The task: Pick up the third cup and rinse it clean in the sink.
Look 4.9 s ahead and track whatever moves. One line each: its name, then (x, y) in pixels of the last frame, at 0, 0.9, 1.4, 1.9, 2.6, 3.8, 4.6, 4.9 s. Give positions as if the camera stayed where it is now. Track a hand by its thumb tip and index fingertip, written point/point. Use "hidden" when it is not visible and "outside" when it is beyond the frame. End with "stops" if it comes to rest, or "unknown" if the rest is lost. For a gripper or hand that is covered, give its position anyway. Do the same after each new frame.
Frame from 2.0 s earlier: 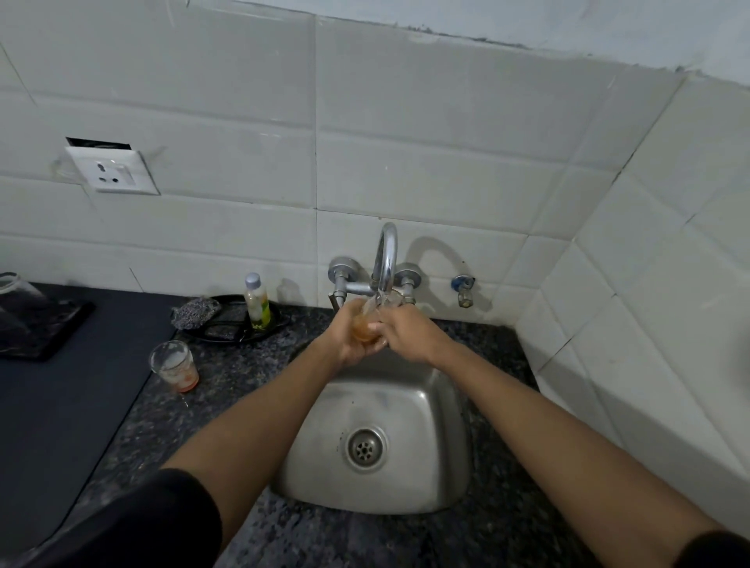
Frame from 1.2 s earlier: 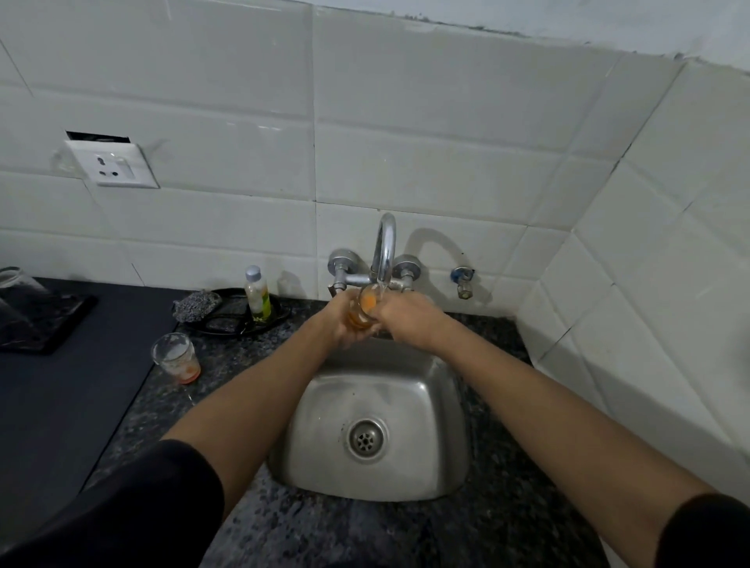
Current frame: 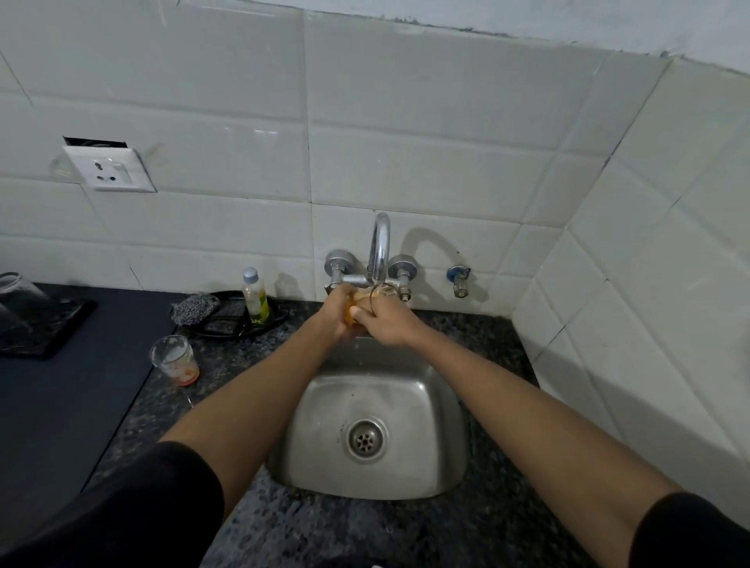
clear drinking glass: (368, 303) (364, 305) (368, 304) (364, 315) (369, 322) (367, 313) stops
left hand: (356, 291)/(372, 299) (358, 288)/(379, 302) (364, 290)/(380, 298) (358, 299)/(369, 306) (368, 295)/(354, 287) (356, 289)/(373, 299) (359, 282)/(378, 298) (350, 288)/(371, 301)
right hand: (354, 313)/(359, 312) (368, 318)/(367, 312) (355, 317)/(361, 318) (363, 307)/(366, 326) (382, 337)/(392, 347) (377, 306)/(370, 291) (364, 308)/(361, 293) (362, 310)/(360, 294)

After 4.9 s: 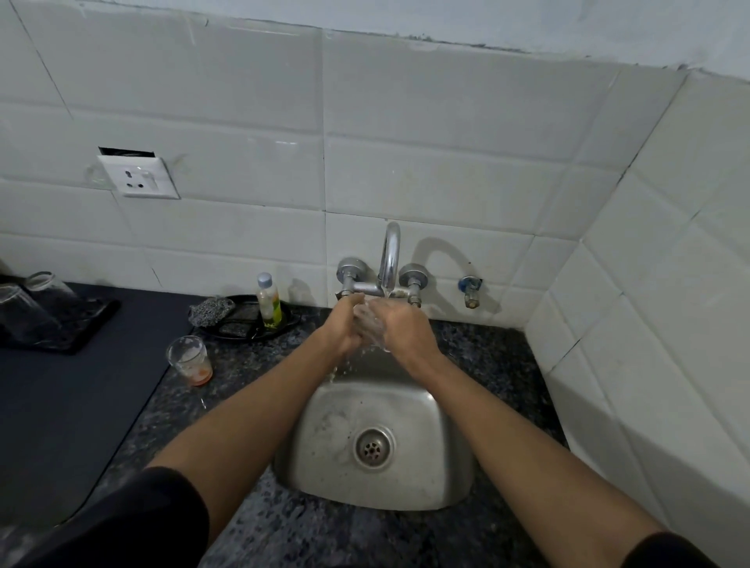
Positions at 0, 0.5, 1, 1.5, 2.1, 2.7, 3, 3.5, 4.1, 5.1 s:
clear drinking glass: (373, 323) (368, 324) (375, 316) (377, 325) (386, 334) (391, 334) (395, 333) stops
left hand: (359, 295)/(380, 309) (358, 293)/(374, 311) (366, 293)/(378, 305) (382, 297)/(387, 313) (382, 298)/(387, 301) (378, 345)/(393, 314) (386, 349)/(394, 309) (380, 338)/(389, 310) stops
right hand: (371, 317)/(369, 301) (360, 320)/(360, 308) (384, 309)/(382, 302) (377, 319)/(378, 305) (379, 331)/(380, 332) (384, 355)/(393, 327) (383, 351)/(399, 320) (381, 337)/(397, 314) (384, 350)/(397, 315) (383, 342)/(396, 321)

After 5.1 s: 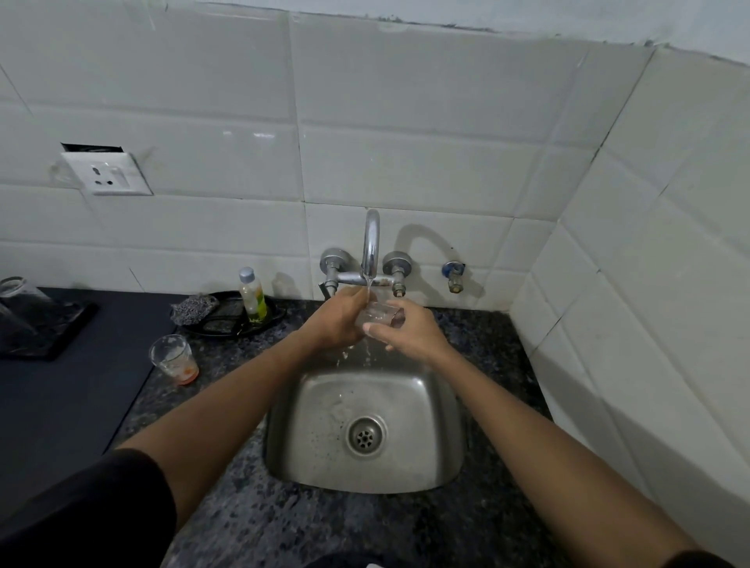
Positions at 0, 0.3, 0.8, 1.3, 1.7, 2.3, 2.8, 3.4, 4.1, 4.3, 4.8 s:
clear drinking glass: (381, 315) (381, 317) (379, 314) (365, 319) (357, 307) (362, 309) (363, 306) (361, 312) (365, 306) (363, 310) (369, 304)
left hand: (370, 327)/(373, 308) (371, 327)/(373, 307) (371, 335)/(368, 311) (363, 299)/(380, 312) (349, 298)/(367, 302) (348, 304)/(363, 306) (351, 297)/(366, 300) (358, 299)/(375, 305) (352, 305)/(366, 307) (353, 299)/(372, 305) (356, 299)/(374, 304)
right hand: (368, 329)/(380, 308) (365, 323)/(381, 308) (367, 327)/(378, 296) (366, 331)/(369, 284) (354, 312)/(357, 307) (370, 325)/(374, 326) (355, 329)/(358, 320) (371, 321)/(371, 321) (359, 331)/(365, 327) (368, 326)/(361, 322) (354, 328)/(358, 324)

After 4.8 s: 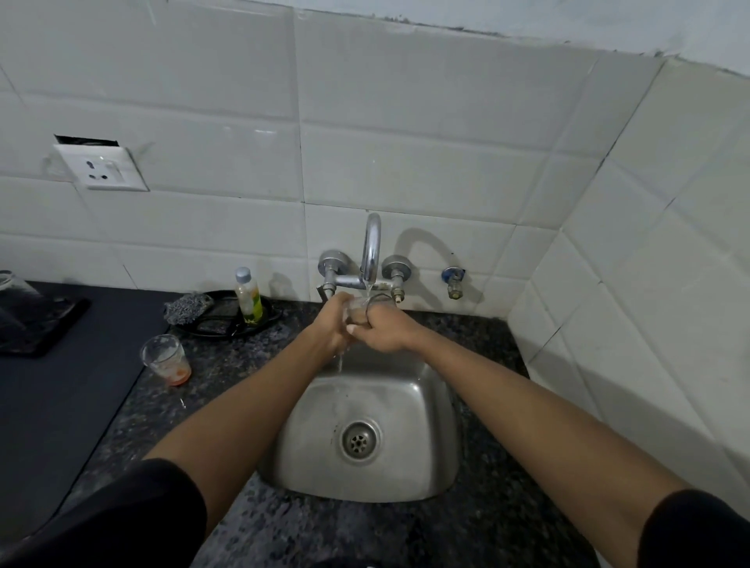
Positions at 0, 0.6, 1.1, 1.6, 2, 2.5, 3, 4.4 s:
clear drinking glass: (368, 309) (360, 312) (360, 319) (360, 320) (359, 320) (361, 336) (363, 335) (359, 327)
left hand: (354, 304)/(373, 309) (356, 304)/(374, 309) (351, 306)/(367, 312) (351, 310)/(370, 313) (351, 305)/(353, 313) (332, 293)/(314, 305) (326, 302)/(326, 301) (322, 328)/(308, 309)
right hand: (352, 333)/(355, 329) (360, 332)/(363, 325) (370, 331)/(362, 332) (357, 345)/(357, 342) (347, 336)/(365, 315) (346, 344)/(365, 355) (348, 348)/(370, 318) (336, 344)/(361, 315)

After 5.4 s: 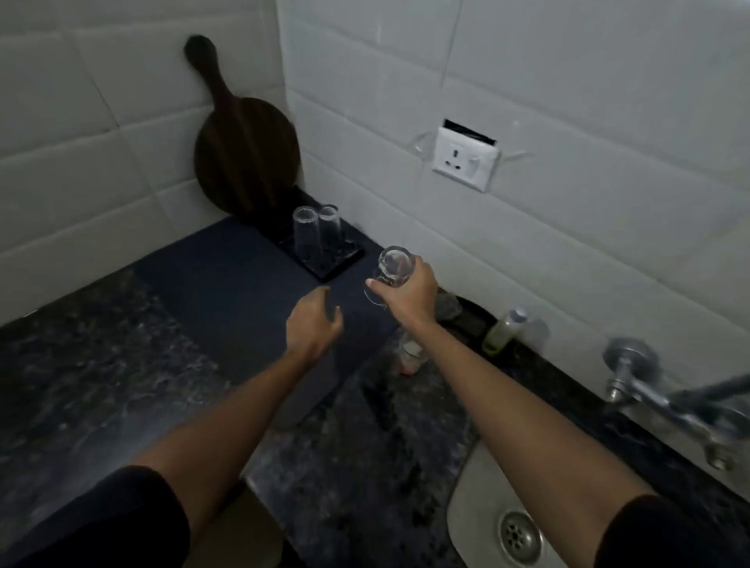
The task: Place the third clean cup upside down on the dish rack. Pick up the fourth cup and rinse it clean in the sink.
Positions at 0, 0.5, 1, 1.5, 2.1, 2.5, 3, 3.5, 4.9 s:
clear drinking glass: (390, 274) (350, 234) (345, 231) stops
clear drinking glass: (411, 356) (411, 356) (411, 356) (411, 356) (411, 356) (411, 356) (443, 365) (656, 475) (673, 484)
left hand: (339, 307)/(326, 287) (321, 296)/(295, 275) (320, 295)/(295, 273) (321, 296)/(295, 273) (320, 297)/(295, 275) (374, 351)/(368, 327) (397, 375)/(395, 346) (595, 438)/(592, 401) (641, 429)/(605, 435)
right hand: (366, 282)/(396, 269) (333, 244)/(353, 232) (330, 240)/(351, 225) (329, 240)/(348, 226) (355, 257)/(376, 238) (386, 336)/(417, 304) (426, 370)/(453, 350) (629, 468)/(675, 468) (651, 481)/(691, 477)

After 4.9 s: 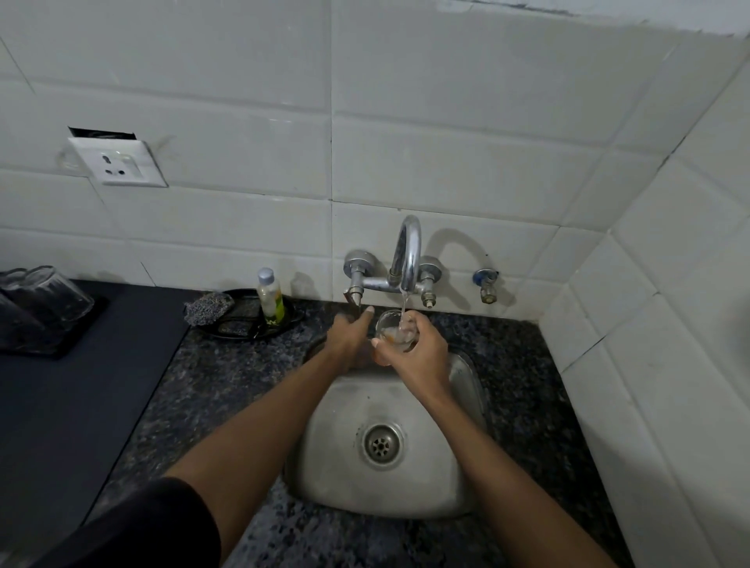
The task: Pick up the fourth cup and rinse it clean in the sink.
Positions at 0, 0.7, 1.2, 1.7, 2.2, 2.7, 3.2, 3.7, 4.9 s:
clear drinking glass: (394, 335) (392, 328) (394, 322) (396, 318) (391, 316) (395, 313) (388, 318) (394, 313) (384, 330)
left hand: (376, 311)/(368, 330) (389, 309)/(403, 321) (387, 314)/(396, 319) (386, 312)/(392, 316) (388, 299)/(396, 308) (386, 298)/(400, 304) (387, 300)/(397, 311) (390, 299)/(399, 304) (392, 301)/(397, 317)
right hand: (376, 343)/(396, 323) (387, 342)/(388, 340) (378, 337)/(381, 332) (376, 322)/(377, 327) (384, 334)/(382, 329) (383, 320)/(375, 322) (385, 338)/(381, 329) (376, 322)/(377, 333) (376, 321)/(365, 316)

